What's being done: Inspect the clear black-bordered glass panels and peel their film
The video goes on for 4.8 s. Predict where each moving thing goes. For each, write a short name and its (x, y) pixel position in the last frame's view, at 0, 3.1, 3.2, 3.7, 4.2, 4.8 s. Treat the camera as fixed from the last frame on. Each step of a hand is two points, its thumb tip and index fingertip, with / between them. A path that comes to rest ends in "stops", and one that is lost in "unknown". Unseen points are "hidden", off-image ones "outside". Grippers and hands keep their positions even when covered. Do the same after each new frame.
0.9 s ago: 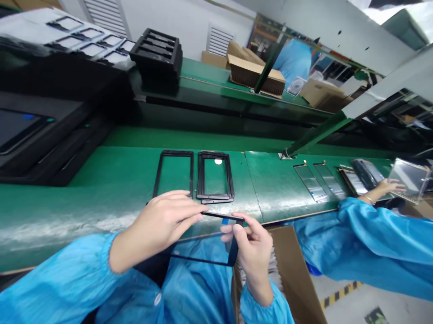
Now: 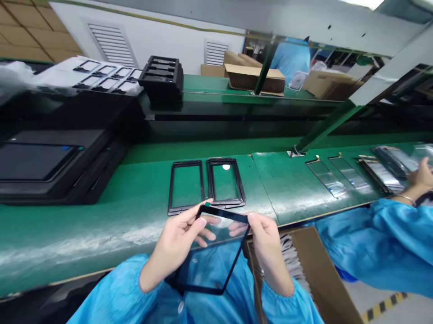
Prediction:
black-bordered glass panel: (212, 250) (61, 130) stops
black-bordered glass panel: (327, 178) hidden (247, 237) (208, 244) (212, 245) (202, 239)
black plastic bezel frame: (186, 186) (186, 193) (187, 196) (197, 215) (198, 224) (215, 233)
left hand: (208, 215)/(210, 201) (177, 163)/(175, 161) (174, 170)/(174, 162) (171, 205)/(173, 187) (178, 212)/(179, 194) (187, 208)/(188, 187)

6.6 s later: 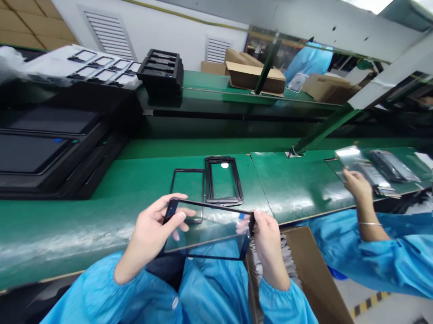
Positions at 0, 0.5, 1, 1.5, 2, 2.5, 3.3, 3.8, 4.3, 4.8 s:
black-bordered glass panel: (206, 230) (207, 235) (210, 244) (210, 242) (217, 246) (212, 235) (186, 242) (121, 153) (74, 87) (82, 95)
black-bordered glass panel: (353, 164) (353, 164) (353, 164) (353, 164) (353, 164) (353, 164) (353, 164) (353, 164) (267, 179) (275, 216)
black plastic bezel frame: (206, 230) (207, 235) (210, 244) (210, 242) (217, 246) (212, 235) (187, 241) (123, 154) (73, 86) hidden
black plastic bezel frame: (187, 194) (187, 194) (187, 194) (187, 194) (187, 194) (187, 194) (187, 194) (187, 194) (187, 194) (171, 202)
left hand: (188, 209)/(183, 198) (184, 212)/(178, 202) (207, 224)/(215, 220) (207, 215)/(216, 205) (208, 218)/(213, 202) (193, 213)/(188, 203) (196, 220)/(210, 202) unknown
right hand: (254, 207)/(243, 220) (256, 211)/(245, 218) (240, 224)/(236, 221) (246, 210)/(231, 210) (248, 211)/(232, 217) (262, 212)/(245, 206) (216, 210)/(213, 193) unknown

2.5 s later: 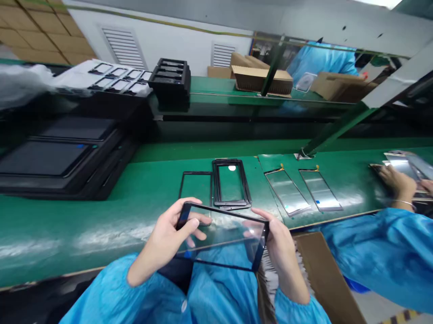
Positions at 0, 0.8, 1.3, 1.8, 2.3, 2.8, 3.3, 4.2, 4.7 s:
black-bordered glass panel: (221, 237) (203, 241) (144, 161) (102, 106) stops
black-bordered glass panel: (287, 192) (287, 192) (287, 192) (282, 191) (284, 219) (243, 244) (231, 245) (231, 241) (228, 238)
black plastic bezel frame: (221, 237) (196, 243) (137, 158) (93, 97) hidden hidden hidden hidden hidden
black plastic bezel frame: (196, 197) (196, 197) (196, 197) (196, 197) (180, 204) (216, 229) (215, 229) (220, 244) (227, 240)
left hand: (202, 215)/(197, 205) (205, 222)/(218, 204) unknown
right hand: (271, 215)/(253, 209) (224, 212)/(221, 195) unknown

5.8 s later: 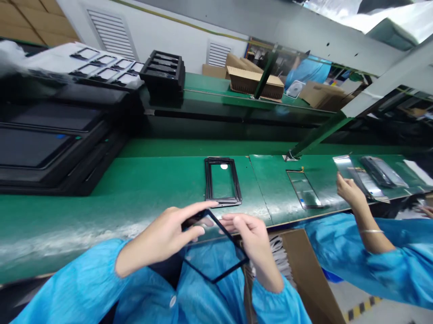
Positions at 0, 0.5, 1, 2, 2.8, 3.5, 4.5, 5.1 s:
black-bordered glass panel: (212, 246) (210, 233) (210, 238) (213, 250) (224, 232) (199, 262) outside (2, 148)
black-bordered glass panel: (347, 173) (347, 173) (347, 173) (347, 173) (347, 173) (347, 173) (347, 173) (268, 214)
black plastic bezel frame: (212, 246) (209, 234) (209, 239) (211, 251) (222, 233) (201, 260) outside hidden
left hand: (205, 226)/(217, 204) (191, 217)/(180, 202) (194, 214)/(191, 188) (206, 218)/(210, 207) (200, 214)/(194, 202) (215, 237)/(227, 221) outside/(30, 165) (203, 161)/(200, 159)
right hand: (231, 217)/(221, 220) (254, 212)/(243, 219) (244, 220)/(240, 216) (249, 212)/(235, 218) (260, 219)/(254, 211) (229, 232)/(225, 223) (241, 191)/(246, 178) (254, 226)/(261, 211)

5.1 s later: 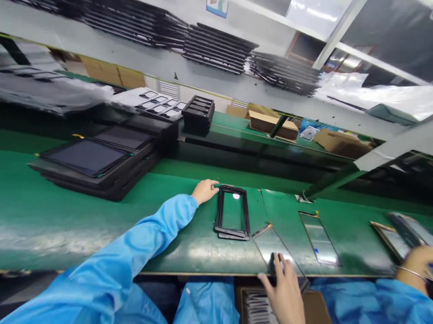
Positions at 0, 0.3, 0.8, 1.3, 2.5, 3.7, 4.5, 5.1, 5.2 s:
black-bordered glass panel: (279, 257) (282, 259) (254, 262) (231, 260) (228, 265) (229, 258) (226, 262) (226, 267) (223, 268)
black plastic bezel frame: (232, 211) (230, 210) (226, 229) (222, 249) (224, 270) (224, 263) (219, 268) (220, 274) (216, 275)
left hand: (219, 187)/(217, 185) (229, 183)/(226, 181) (222, 204)/(225, 191) (212, 223)/(217, 209) (216, 237)/(218, 223) (210, 238)/(211, 224) (210, 239)/(214, 214) (227, 250)/(238, 241) (224, 243)/(231, 234)
right hand: (262, 269)/(271, 253) (290, 287)/(286, 271) (262, 259)/(275, 242) (241, 257)/(253, 237) (258, 246)/(261, 228) (268, 250)/(256, 255) (258, 257)/(255, 251) (254, 253)/(246, 236) (263, 248)/(248, 240)

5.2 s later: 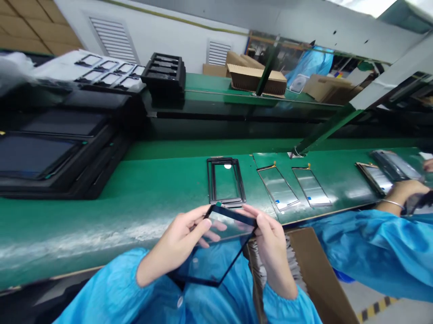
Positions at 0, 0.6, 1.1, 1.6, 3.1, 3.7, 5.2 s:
black-bordered glass panel: (214, 245) (219, 248) (221, 227) (220, 240) (50, 119) stops
black-bordered glass panel: (277, 188) (277, 188) (277, 188) (277, 188) (271, 209) (252, 226) (223, 232)
black plastic bezel frame: (214, 245) (221, 247) (221, 227) (221, 239) hidden hidden hidden
black plastic bezel frame: (225, 181) (225, 181) (225, 181) (225, 181) (225, 181) (219, 200) (225, 232)
left hand: (215, 217)/(223, 206) (212, 222)/(214, 201) (195, 210)/(191, 198) (212, 216)/(218, 207) (204, 161)/(201, 158) (204, 176)/(206, 164) (201, 203)/(202, 187)
right hand: (257, 212)/(241, 207) (246, 215)/(234, 228) (270, 216)/(259, 203) (250, 219)/(250, 213) (258, 222)/(267, 209) (265, 227)/(277, 207) (235, 233)/(245, 210)

